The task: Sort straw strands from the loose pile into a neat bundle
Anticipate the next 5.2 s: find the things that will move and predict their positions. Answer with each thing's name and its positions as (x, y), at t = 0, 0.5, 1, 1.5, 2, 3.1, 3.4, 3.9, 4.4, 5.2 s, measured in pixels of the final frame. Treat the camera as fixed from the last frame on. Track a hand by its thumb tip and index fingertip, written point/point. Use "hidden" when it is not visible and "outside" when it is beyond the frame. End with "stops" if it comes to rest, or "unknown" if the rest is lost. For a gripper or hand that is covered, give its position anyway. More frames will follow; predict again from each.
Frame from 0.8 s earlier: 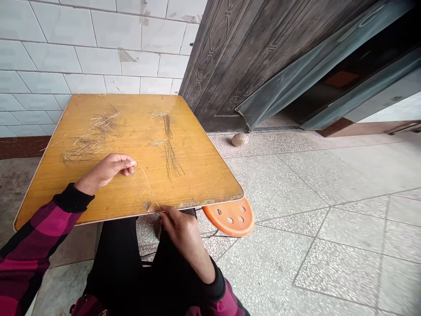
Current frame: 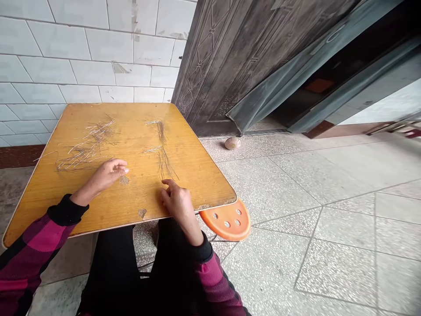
thin straw strand: hidden hidden hidden hidden (133, 173) (150, 184) (148, 188) (142, 205) (137, 190) (140, 201)
left hand: (128, 170)/(128, 167) (120, 164)/(120, 161) (99, 171)/(109, 172) (110, 160)/(115, 165) (122, 170)/(130, 173) (124, 175)/(129, 170) (126, 181)/(130, 180) (126, 173)/(130, 175) (128, 178)/(125, 188) (131, 184)/(127, 191)
right hand: (164, 189)/(160, 182) (165, 186)/(167, 182) (171, 194)/(170, 194) (170, 194)/(167, 195) (170, 194)/(168, 193) (154, 186)/(153, 189) (154, 192)/(152, 193) (165, 191)/(162, 187) (152, 199)/(147, 200) (154, 223)/(148, 215)

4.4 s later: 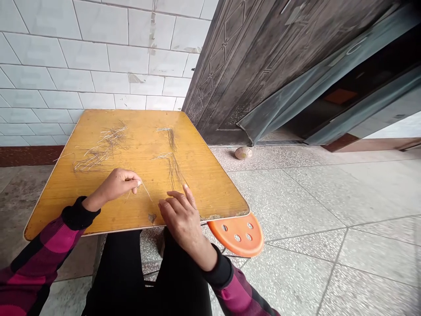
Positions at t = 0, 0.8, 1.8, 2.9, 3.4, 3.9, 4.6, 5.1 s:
thin straw strand: (148, 195) (151, 206) (146, 202) (160, 207) (163, 216) (152, 217) (150, 200) (171, 203)
left hand: (140, 182)/(137, 192) (143, 189)/(139, 195) (140, 182)/(137, 187) (145, 189)/(144, 191) (145, 185)/(145, 189) (146, 187)/(146, 191) (137, 174)/(137, 178) (138, 172)/(137, 163)
right hand: (163, 205)/(157, 206) (164, 229)/(158, 221) (159, 254)/(155, 257) (160, 185)/(158, 187) (160, 188)/(158, 186) (146, 190)/(145, 185) (164, 222)/(158, 222) (173, 209)/(171, 215)

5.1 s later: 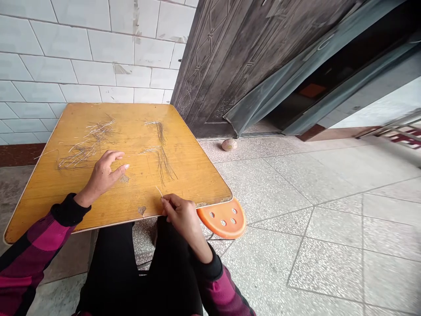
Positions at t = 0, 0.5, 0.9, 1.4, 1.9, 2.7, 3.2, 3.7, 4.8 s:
thin straw strand: (160, 194) (161, 174) (160, 169) hidden hidden hidden hidden hidden hidden
small bundle of straw strands: (163, 162) (163, 162) (163, 162) (163, 162) (158, 158) (158, 131) (163, 127) (165, 132) (163, 129)
left hand: (127, 166)/(126, 157) (128, 169)/(128, 164) (115, 160)/(115, 155) (112, 157)/(111, 155) (113, 159)/(113, 157) (116, 163)/(118, 160) (117, 164)/(119, 160) (117, 163)/(118, 160) (60, 154)/(52, 155)
right hand: (163, 199)/(161, 206) (163, 187)/(163, 178) (163, 181)/(163, 173) (162, 155)/(170, 155) (161, 157)/(161, 155) (157, 130)/(157, 131) (162, 126)/(164, 125) (162, 134)/(164, 129) (144, 165)/(146, 168)

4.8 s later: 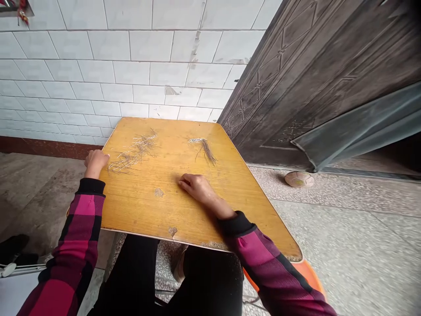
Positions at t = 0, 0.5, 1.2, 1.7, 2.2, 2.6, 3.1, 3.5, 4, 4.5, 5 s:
thin straw strand: hidden (121, 142) (124, 136) (171, 171) (181, 178) (174, 201) (170, 192) (170, 181) (168, 175) stops
left hand: (110, 157)/(104, 156) (119, 152)/(120, 153) (119, 142)/(122, 141) (164, 170)/(162, 169) (174, 180)/(174, 181) (175, 186)/(171, 191) (170, 181)/(169, 186) (171, 178)/(168, 183) (162, 172)/(157, 177) (154, 167)/(151, 170) (146, 161)/(142, 165)
right hand: (180, 182)/(181, 185) (180, 182)/(180, 184) (180, 183)/(180, 186) (181, 175)/(179, 175) (187, 172)/(184, 175) (169, 190)/(171, 194) (169, 188)/(170, 179) (171, 184)/(169, 179) (178, 182)/(178, 185) (191, 182)/(188, 185) (195, 186)/(193, 192)

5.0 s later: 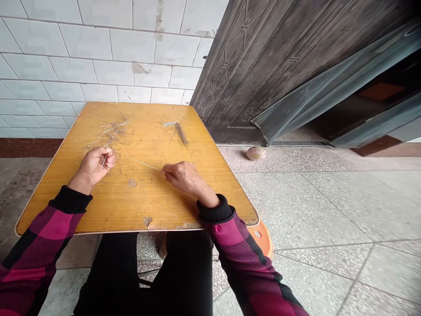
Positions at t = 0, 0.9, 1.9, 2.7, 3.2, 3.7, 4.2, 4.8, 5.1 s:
thin straw strand: (141, 163) (158, 198) (160, 194) (156, 192) (173, 177) stops
thin straw strand: hidden hidden hidden hidden hidden hidden hidden (110, 150) (108, 142)
left hand: (111, 151)/(106, 156) (143, 174)/(143, 176) (135, 167)/(139, 168) (136, 164)/(136, 159) (132, 164)/(133, 161) (124, 158)/(124, 155) (109, 161)/(106, 167) (109, 150)/(109, 156) (106, 146)/(103, 151)
right hand: (167, 171)/(167, 178) (146, 175)/(148, 176) (151, 168)/(152, 164) (153, 164)/(154, 161) (173, 156)/(171, 156) (174, 152)/(174, 155) (177, 150)/(175, 153) (175, 151)/(173, 156) (174, 152)/(172, 156)

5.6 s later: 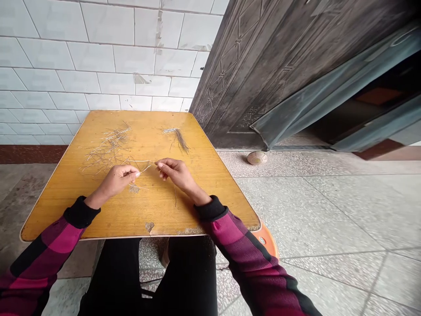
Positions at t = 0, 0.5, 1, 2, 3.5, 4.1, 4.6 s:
thin straw strand: (147, 168) (150, 184) (147, 197) (146, 198) (146, 168) (125, 158) (155, 200)
left hand: (139, 174)/(138, 179) (144, 176)/(144, 182) (148, 182)/(143, 192) (145, 182)/(142, 190) (132, 168)/(128, 174) (109, 153)/(105, 158) (146, 179)/(142, 188)
right hand: (157, 164)/(155, 167) (155, 173)/(154, 177) (144, 187)/(145, 192) (140, 187)/(145, 190) (165, 169)/(158, 170) (174, 167)/(171, 171) (149, 179)/(149, 185)

